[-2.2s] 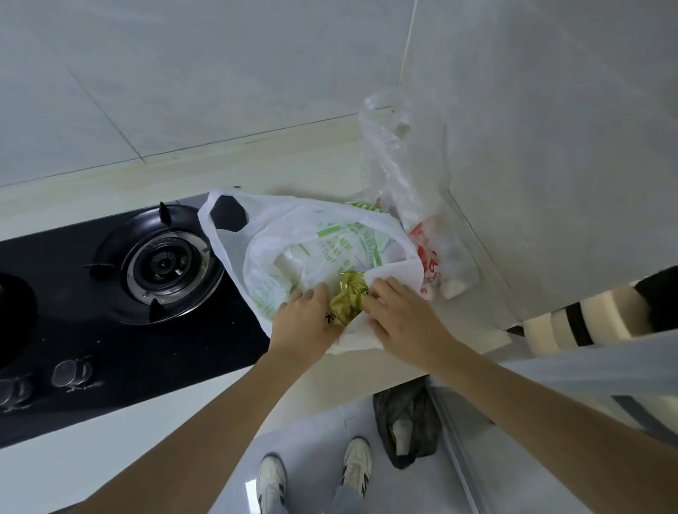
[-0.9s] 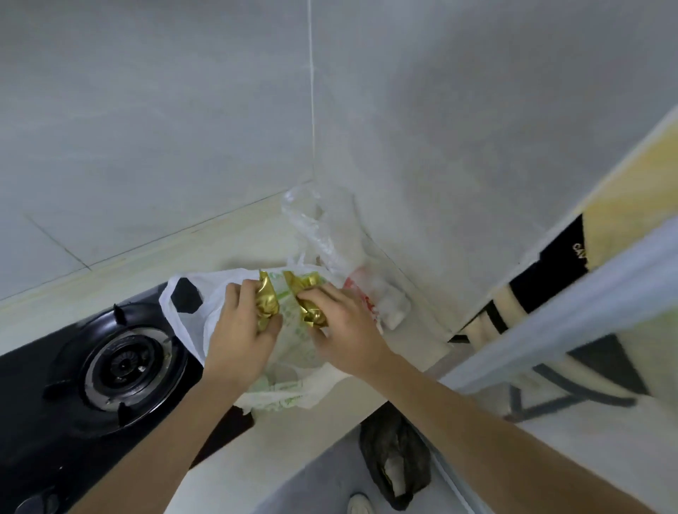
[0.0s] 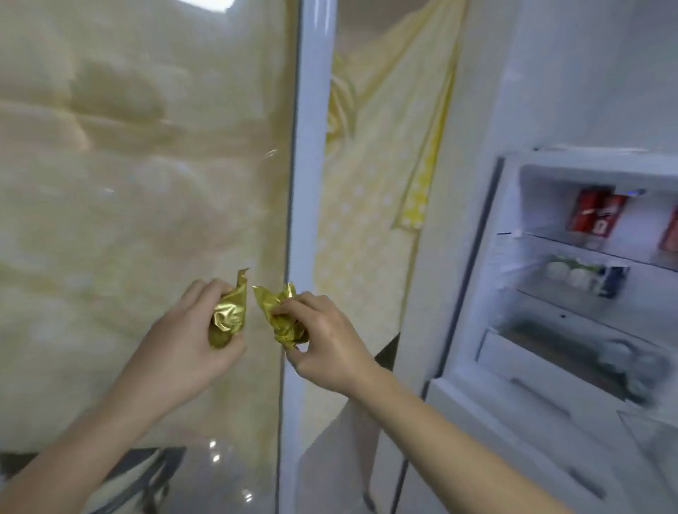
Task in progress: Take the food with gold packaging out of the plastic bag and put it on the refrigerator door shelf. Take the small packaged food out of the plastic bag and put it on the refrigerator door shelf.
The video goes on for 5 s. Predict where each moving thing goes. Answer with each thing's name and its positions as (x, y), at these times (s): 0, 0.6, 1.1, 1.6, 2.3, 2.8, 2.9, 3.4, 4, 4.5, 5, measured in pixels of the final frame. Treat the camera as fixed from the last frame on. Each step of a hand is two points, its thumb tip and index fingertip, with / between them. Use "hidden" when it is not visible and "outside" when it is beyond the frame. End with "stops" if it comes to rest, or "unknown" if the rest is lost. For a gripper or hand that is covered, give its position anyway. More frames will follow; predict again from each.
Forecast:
gold foil food packet: (229, 314) (572, 230) outside outside outside hidden hidden hidden hidden hidden hidden
gold foil food packet: (283, 316) (609, 260) outside outside outside hidden hidden hidden hidden hidden hidden
left hand: (243, 339)/(239, 306) (583, 259)/(581, 229) outside outside (603, 234)/(616, 214) (375, 276)/(375, 253) (322, 305)/(320, 280) outside unknown
right hand: (290, 342)/(277, 310) (611, 289)/(612, 263) outside outside (608, 241)/(627, 229) (391, 277)/(397, 256) (344, 302)/(349, 277) outside outside unknown

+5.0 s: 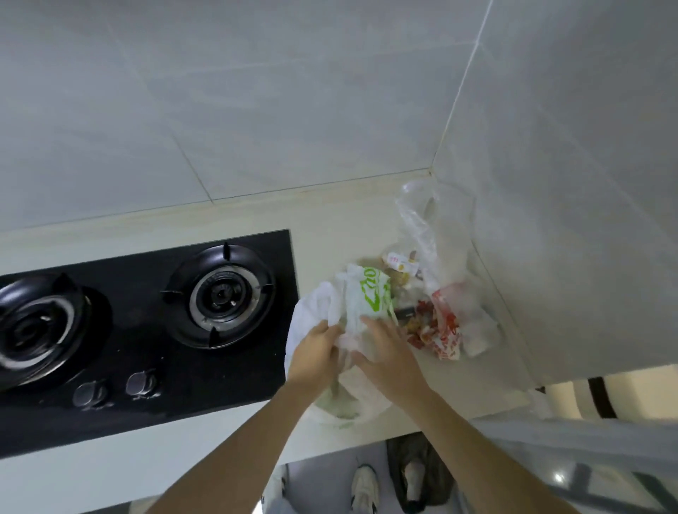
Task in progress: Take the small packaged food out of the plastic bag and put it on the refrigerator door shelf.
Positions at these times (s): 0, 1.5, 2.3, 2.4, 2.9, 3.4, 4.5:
white plastic bag with green print: (341, 341) outside outside outside hidden hidden hidden
clear plastic bag with red print: (440, 291) (440, 291) (440, 291) (440, 291) (440, 291) (424, 296) (435, 301)
left hand: (330, 349)/(342, 337) outside outside outside (374, 312)/(373, 270) (428, 247)/(435, 216) (417, 224)/(411, 234)
right hand: (352, 351)/(358, 321) outside outside outside (415, 309)/(426, 262) (439, 255)/(449, 207) (514, 241)/(506, 235)

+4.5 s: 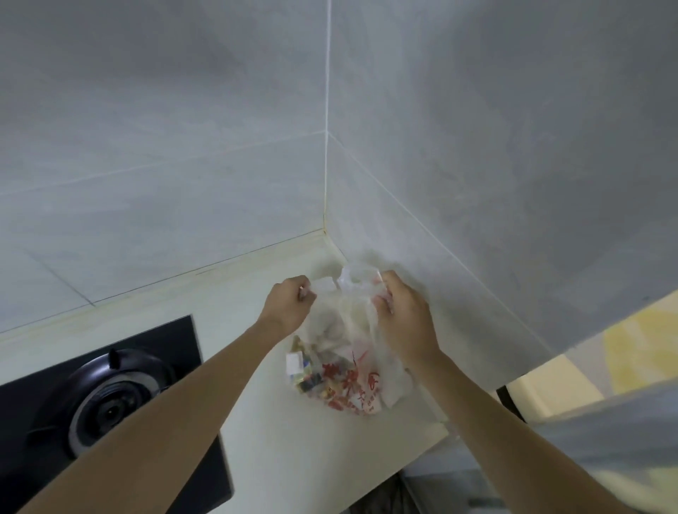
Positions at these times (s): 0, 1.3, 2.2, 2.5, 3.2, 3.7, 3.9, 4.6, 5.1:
clear plastic bag with red print: (347, 355) (254, 383) (265, 388) (266, 387) (253, 385) (253, 386) (254, 391) (244, 385) (246, 392)
left hand: (307, 292)/(303, 302) (202, 324)/(192, 337) (231, 385)/(222, 382) (231, 414)/(223, 409) (200, 415)/(189, 370) (200, 434)/(205, 367) (202, 436)/(209, 365) (184, 414)/(194, 383) (217, 407)/(223, 375)
right hand: (384, 296)/(376, 291) (273, 318)/(250, 319) (289, 370)/(286, 368) (311, 372)/(293, 391) (313, 339)/(296, 355) (321, 397)/(291, 338) (309, 409)/(284, 348) (293, 367)/(279, 364) (276, 405)/(261, 369)

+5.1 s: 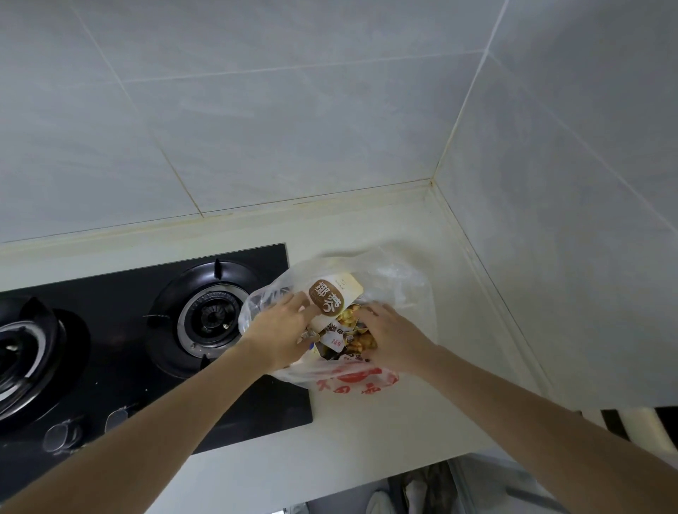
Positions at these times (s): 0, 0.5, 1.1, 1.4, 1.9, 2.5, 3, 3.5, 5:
white and yellow snack packets: (307, 335) (309, 335) (304, 335) (311, 320) (302, 289) (607, 225) hidden hidden hidden
white and yellow snack packets: (347, 331) (344, 333) (349, 343) (353, 340) (377, 298) outside hidden hidden hidden
left hand: (313, 337)/(320, 308) (300, 335)/(305, 309) (286, 321)/(299, 311) (301, 309)/(300, 310) (280, 287)/(279, 275) (551, 275)/(561, 236) unknown
right hand: (367, 351)/(355, 312) (362, 352)/(339, 312) (372, 352)/(355, 325) (368, 345)/(362, 337) (378, 303)/(385, 302) (617, 317)/(628, 313) unknown

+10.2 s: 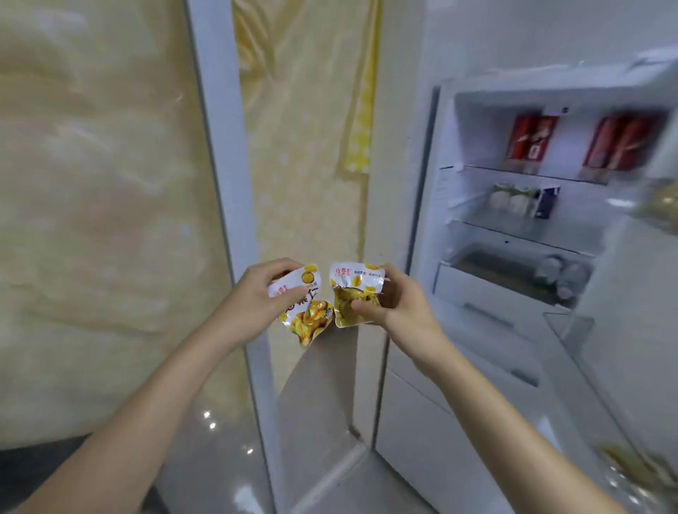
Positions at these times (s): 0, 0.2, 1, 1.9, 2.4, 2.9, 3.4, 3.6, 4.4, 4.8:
small white and yellow snack pouch: (303, 305) (407, 280) (648, 414) hidden hidden hidden hidden hidden hidden hidden
small white and yellow snack pouch: (356, 294) (465, 278) outside (646, 406) hidden hidden hidden hidden hidden hidden
left hand: (304, 291)/(312, 284) (417, 266)/(423, 251) (652, 388)/outside (481, 263)/(485, 245) (244, 341)/(229, 313) outside unknown
right hand: (354, 308)/(361, 285) (457, 294)/(465, 274) outside (501, 272)/(514, 262) (281, 324)/(284, 291) outside outside outside outside outside

